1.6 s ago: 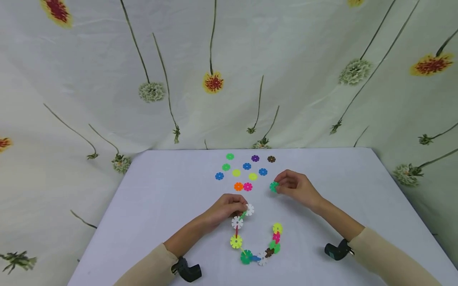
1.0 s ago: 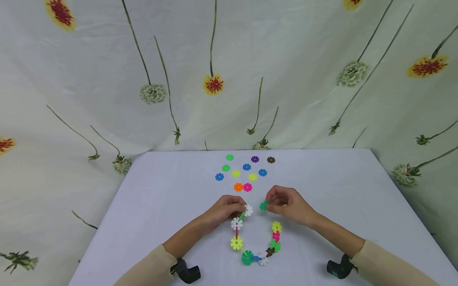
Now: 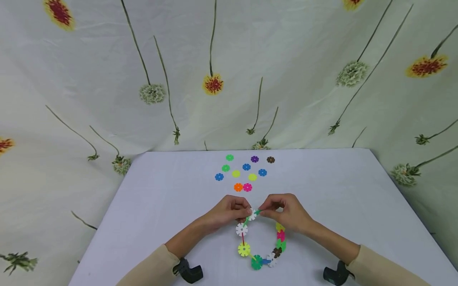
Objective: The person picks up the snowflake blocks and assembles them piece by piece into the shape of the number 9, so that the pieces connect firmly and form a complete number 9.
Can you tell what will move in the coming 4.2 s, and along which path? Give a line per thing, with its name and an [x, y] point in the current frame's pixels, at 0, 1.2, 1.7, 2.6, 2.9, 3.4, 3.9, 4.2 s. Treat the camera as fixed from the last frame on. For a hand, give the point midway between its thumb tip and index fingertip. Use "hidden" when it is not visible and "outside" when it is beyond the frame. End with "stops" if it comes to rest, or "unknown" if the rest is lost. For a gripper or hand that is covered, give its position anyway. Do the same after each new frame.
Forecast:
multicolored snowflake block assembly: [261, 240] [257, 240] [253, 239] [251, 239] [252, 240] [254, 239] stops
brown snowflake block: [270, 160] [270, 160] [270, 160] [270, 160] [271, 160] [274, 169] [272, 186] [268, 195]
left hand: [243, 213] [238, 213] [235, 213] [233, 214] [233, 214] [235, 212] stops
right hand: [251, 213] [255, 188] [265, 168] [262, 160] [263, 160] [268, 168] [264, 183] [262, 192]

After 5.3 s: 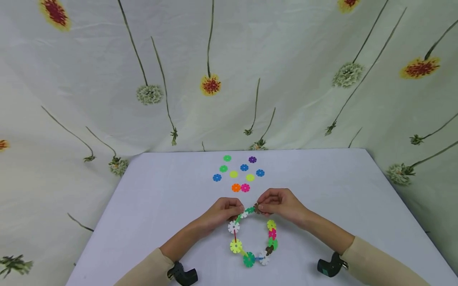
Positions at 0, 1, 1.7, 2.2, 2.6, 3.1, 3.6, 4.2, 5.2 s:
green snowflake block: [250, 210] [248, 207] [242, 210] [240, 207] [243, 207] [245, 208] [247, 216] [245, 216] [242, 217]
brown snowflake block: [257, 208] [256, 203] [249, 206] [246, 203] [248, 202] [250, 203] [250, 209] [250, 209] [247, 212]
pink snowflake block: [245, 188] [245, 188] [245, 187] [253, 188] [262, 196] [259, 201] [256, 205] [256, 205] [254, 209]
left hand: [235, 211] [234, 210] [226, 213] [226, 211] [228, 211] [232, 212] [237, 209] stops
right hand: [249, 205] [258, 196] [235, 188] [245, 187] [255, 198] [250, 203] [247, 206] [245, 206] [253, 208]

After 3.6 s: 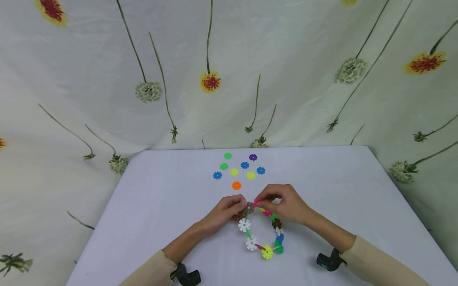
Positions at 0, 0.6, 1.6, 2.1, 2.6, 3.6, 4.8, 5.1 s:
right hand: [247, 204] [246, 204] [254, 207] [252, 207] [252, 209] [254, 207] [252, 213] [252, 213]

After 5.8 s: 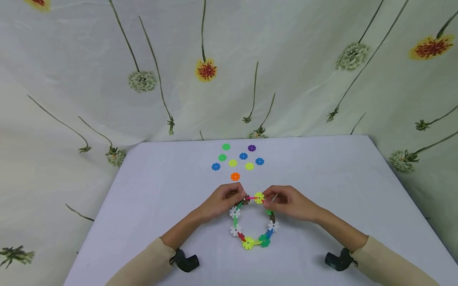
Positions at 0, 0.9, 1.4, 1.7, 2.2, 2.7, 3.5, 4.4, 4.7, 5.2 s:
multicolored snowflake block assembly: [253, 221] [250, 217] [246, 216] [244, 219] [238, 223] [237, 226] [237, 226] [238, 227] stops
brown snowflake block: [245, 199] [245, 193] [249, 191] [251, 196] [249, 201] [249, 203] [248, 202] [253, 209] stops
pink snowflake block: [252, 198] [253, 192] [257, 194] [257, 201] [255, 207] [255, 209] [255, 209] [258, 216] stops
orange snowflake block: [235, 176] [235, 176] [235, 176] [235, 176] [235, 176] [235, 176] [236, 176] [249, 193] [249, 198] [246, 201]
left hand: [237, 197] [232, 190] [226, 198] [227, 198] [226, 199] [224, 201] [225, 200] [229, 202] stops
right hand: [254, 203] [254, 199] [253, 202] [248, 204] [245, 201] [228, 176] [228, 175] [242, 192] [242, 199] [240, 203]

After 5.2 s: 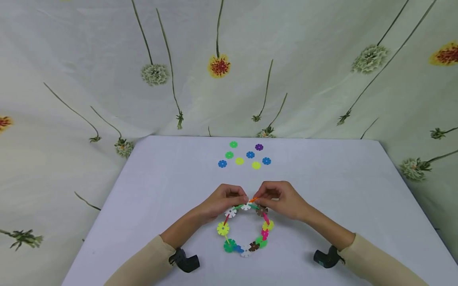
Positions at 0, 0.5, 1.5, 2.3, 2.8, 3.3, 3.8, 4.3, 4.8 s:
yellow snowflake block: [256, 165] [256, 165] [256, 165] [254, 166] [257, 183] [263, 196] [258, 201] [257, 203] [259, 197]
right hand: [247, 202] [250, 208] [251, 168] [247, 164] [250, 179] [255, 191] [249, 196] [247, 198] [251, 190]

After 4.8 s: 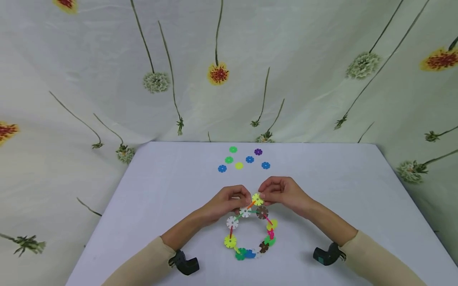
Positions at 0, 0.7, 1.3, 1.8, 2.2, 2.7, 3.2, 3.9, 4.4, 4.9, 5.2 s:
green snowflake block: [254, 210] [249, 217] stops
brown snowflake block: [262, 212] [258, 219] stops
pink snowflake block: [269, 220] [264, 226] [262, 226] [262, 226] [262, 226] [262, 227] [263, 226] [262, 228] [265, 227] [266, 226] [264, 224]
blue snowflake block: [266, 165] [266, 165] [266, 165] [267, 163] [266, 172] [267, 188] [263, 199] [260, 201] [263, 203] [261, 200] [258, 198]
right hand: [251, 193] [254, 189] [258, 164] [257, 163] [259, 170] [261, 186] [257, 197] [253, 199] [256, 201] [253, 200] [249, 198]

